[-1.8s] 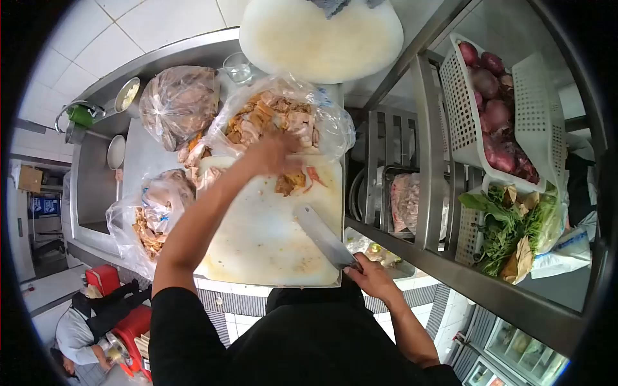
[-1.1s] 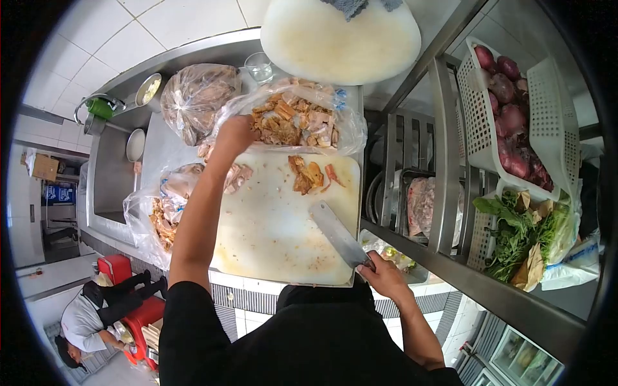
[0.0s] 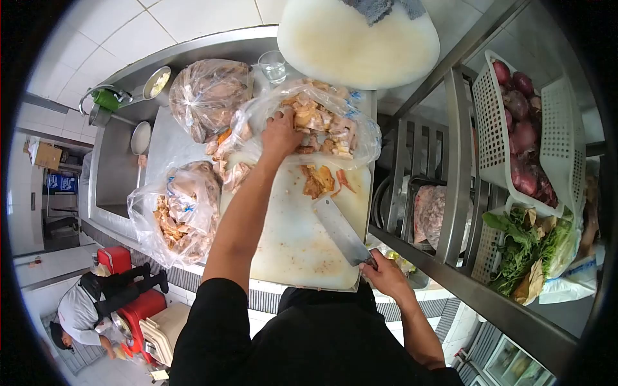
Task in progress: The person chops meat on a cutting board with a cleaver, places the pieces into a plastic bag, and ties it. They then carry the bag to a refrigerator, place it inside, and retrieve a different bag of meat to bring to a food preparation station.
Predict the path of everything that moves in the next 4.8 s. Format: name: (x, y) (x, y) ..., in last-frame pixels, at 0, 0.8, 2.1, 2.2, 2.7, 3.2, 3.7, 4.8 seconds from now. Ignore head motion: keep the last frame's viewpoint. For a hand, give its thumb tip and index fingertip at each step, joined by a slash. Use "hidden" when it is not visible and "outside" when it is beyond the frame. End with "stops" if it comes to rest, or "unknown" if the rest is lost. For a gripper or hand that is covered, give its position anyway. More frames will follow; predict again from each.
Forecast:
steel cleaver with dark handle: (344, 234) (345, 235) (352, 256) (352, 256) (339, 265) (320, 254) (324, 247) (310, 250)
handful of shredded cooked meat: hidden hidden (301, 255) (302, 262) (301, 265) (309, 266) (311, 265) (315, 266)
left hand: (301, 134)/(291, 114) (284, 147)/(287, 132) (297, 262)/(291, 247) (305, 272)/(299, 256) (291, 273)/(279, 254) (304, 273)/(299, 260) (308, 272)/(305, 262) (312, 264)/(310, 258)
right hand: (362, 266)/(368, 258) (362, 268)/(368, 257) (351, 286)/(361, 278) (354, 285)/(363, 277) (351, 295)/(358, 282) (341, 290)/(350, 275) (341, 293)/(353, 275) (326, 277)/(337, 271)

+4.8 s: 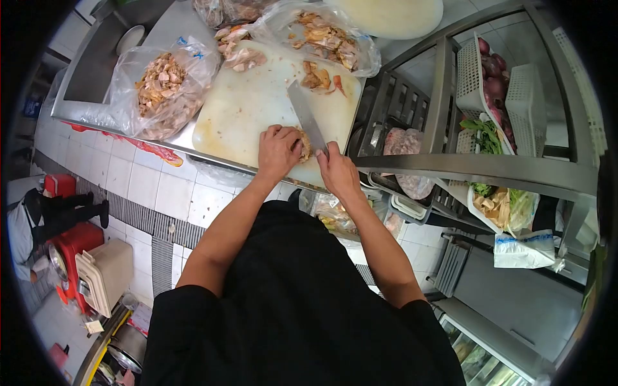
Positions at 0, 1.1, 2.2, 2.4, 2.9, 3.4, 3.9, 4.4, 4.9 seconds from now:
steel cleaver with dark handle: (308, 120) (302, 119) (309, 102) (297, 115) (299, 96) (281, 128) (278, 116) (285, 101) (277, 130)
handful of shredded cooked meat: (303, 147) (300, 145) (294, 144) (290, 145) (292, 146) (294, 142) (287, 150) (290, 142) (290, 142)
left hand: (300, 145)/(299, 137) (295, 147)/(294, 136) (288, 162)/(284, 143) (286, 164)/(284, 146) (285, 164)/(283, 148) (284, 163)/(283, 150) (281, 162)/(280, 152) (275, 166)/(273, 158) (286, 176)/(282, 169)
right hand: (320, 150)/(329, 149) (317, 149)/(327, 148) (319, 150)/(329, 147) (312, 152)/(322, 146) (308, 150)/(319, 145) (299, 158)/(309, 154) (298, 153)/(309, 148) (303, 148)/(314, 144) (297, 160)/(308, 155)

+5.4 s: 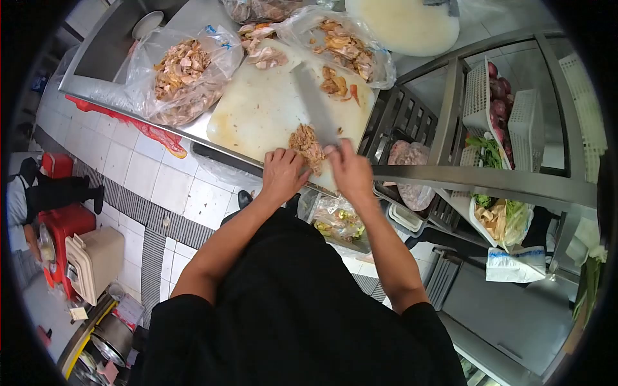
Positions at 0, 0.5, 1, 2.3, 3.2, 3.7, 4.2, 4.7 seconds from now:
steel cleaver with dark handle: (315, 106) (369, 131) (368, 142) (316, 154) (303, 121) (326, 127) (322, 118) (317, 119)
handful of shredded cooked meat: (307, 145) (307, 145) (307, 145) (309, 122) (186, 59) hidden hidden hidden
bunch of orange-skinned bony meat pieces: (254, 36) (254, 36) (254, 36) (254, 36) (254, 36) (254, 36) (268, 29) (279, 25)
left hand: (308, 171)/(302, 163) (315, 161)/(307, 151) (297, 159)/(292, 138) (318, 125)/(310, 114) (185, 51)/(181, 48) (305, 49)/(308, 43) (264, 32)/(266, 23) (268, 29)/(270, 20)
right hand: (331, 150)/(339, 146) (368, 175)/(375, 172) (370, 189)/(376, 185) (315, 165)/(316, 171) (306, 155)/(309, 162) (330, 173)/(336, 152) (334, 165)/(336, 142) (328, 166)/(333, 140)

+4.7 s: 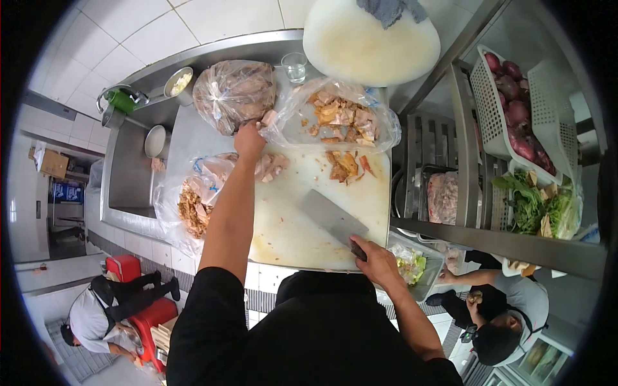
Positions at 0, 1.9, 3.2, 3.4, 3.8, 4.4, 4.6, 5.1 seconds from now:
steel cleaver with dark handle: (335, 219) (334, 220) (336, 223) (346, 229) (348, 231) (330, 230) stops
clear plastic bag of meat scraps and bones: (338, 116) (338, 116) (338, 116) (338, 116) (338, 116) (329, 119) (330, 114) (328, 72)
pile of golden-brown skin scraps: (344, 166) (344, 166) (344, 166) (357, 166) (370, 181) hidden hidden hidden
left hand: (257, 130)/(254, 120) (266, 130)/(260, 113) (343, 149)/(332, 137) (367, 183)/(355, 157) (373, 186)/(373, 179) (278, 122)/(260, 114) (279, 102)/(280, 104) outside
right hand: (359, 260)/(356, 236) (358, 261)/(355, 238) (359, 260)/(356, 238) (360, 261)/(356, 238) (361, 261)/(356, 238) (372, 192)/(388, 172) (384, 116)/(389, 114) outside

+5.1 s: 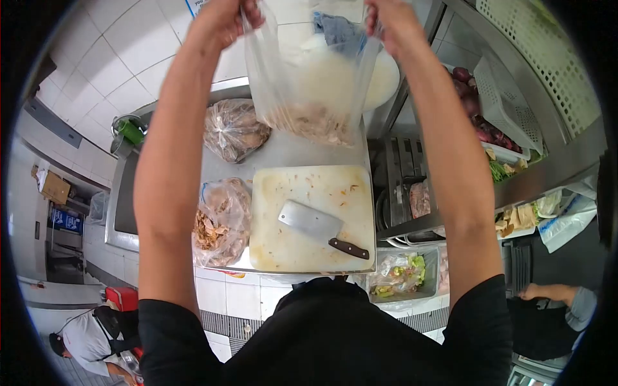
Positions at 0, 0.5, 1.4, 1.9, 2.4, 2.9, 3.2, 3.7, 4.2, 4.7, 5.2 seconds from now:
clear plastic bag of meat scraps and bones: (309, 101) (302, 167) (286, 195) (306, 211) (301, 216) (303, 150) (280, 203) (297, 216) (299, 221) (284, 223) (279, 235)
left hand: outside (274, 99)/(271, 86) (266, 187)/(251, 154) (287, 195)/(282, 191) (283, 199)/(284, 195) (280, 152)/(285, 155) (281, 187)/(278, 190) (289, 215)/(287, 212) (285, 216)/(289, 211) (273, 212)/(281, 205) (252, 243)/(239, 225)
right hand: outside/(367, 4) (323, 83)/(327, 88) (290, 177)/(293, 175) (289, 169)/(285, 169) (305, 196)/(305, 191) (277, 185)/(275, 179) (291, 197)/(296, 198) (281, 184)/(284, 176) (294, 204)/(296, 201) (278, 215)/(280, 205) (277, 216)/(277, 215)

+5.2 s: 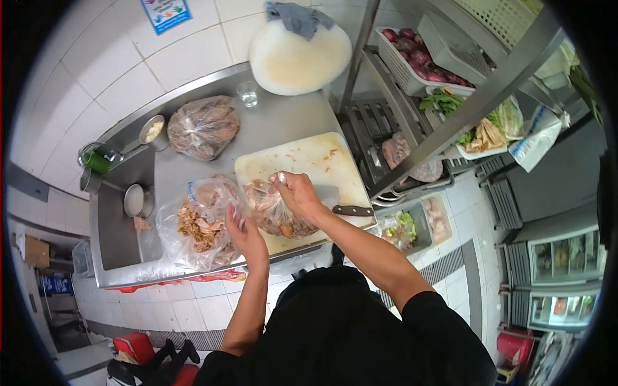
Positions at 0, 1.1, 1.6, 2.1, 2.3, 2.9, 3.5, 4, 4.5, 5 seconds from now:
clear plastic bag of meat scraps and bones: (278, 209) (490, 289) (461, 344) (492, 322) (502, 314) (524, 292) (529, 258) (533, 188) hidden hidden
gray solid refrigerator door: (555, 198) (555, 198) (555, 198) (555, 198) (555, 198) (588, 196) (548, 141) (524, 140) (506, 141) (511, 130)
left hand: (258, 219)/(239, 205) (441, 247)/(436, 246) (442, 239)/(437, 239) (570, 211)/(570, 206) (584, 204)/(583, 198) (585, 203)/(583, 202) (550, 154)/(548, 150) (545, 161)/(541, 159) (543, 160)/(536, 156) (539, 156)/(533, 153)
right hand: (276, 184)/(275, 185) (495, 290)/(494, 284) (468, 339)/(462, 346) (487, 312)/(484, 314) (498, 307)/(495, 310) (528, 289)/(526, 294) (530, 251)/(529, 257) (536, 189)/(534, 188) (531, 171)/(528, 170) (533, 177)/(534, 177)

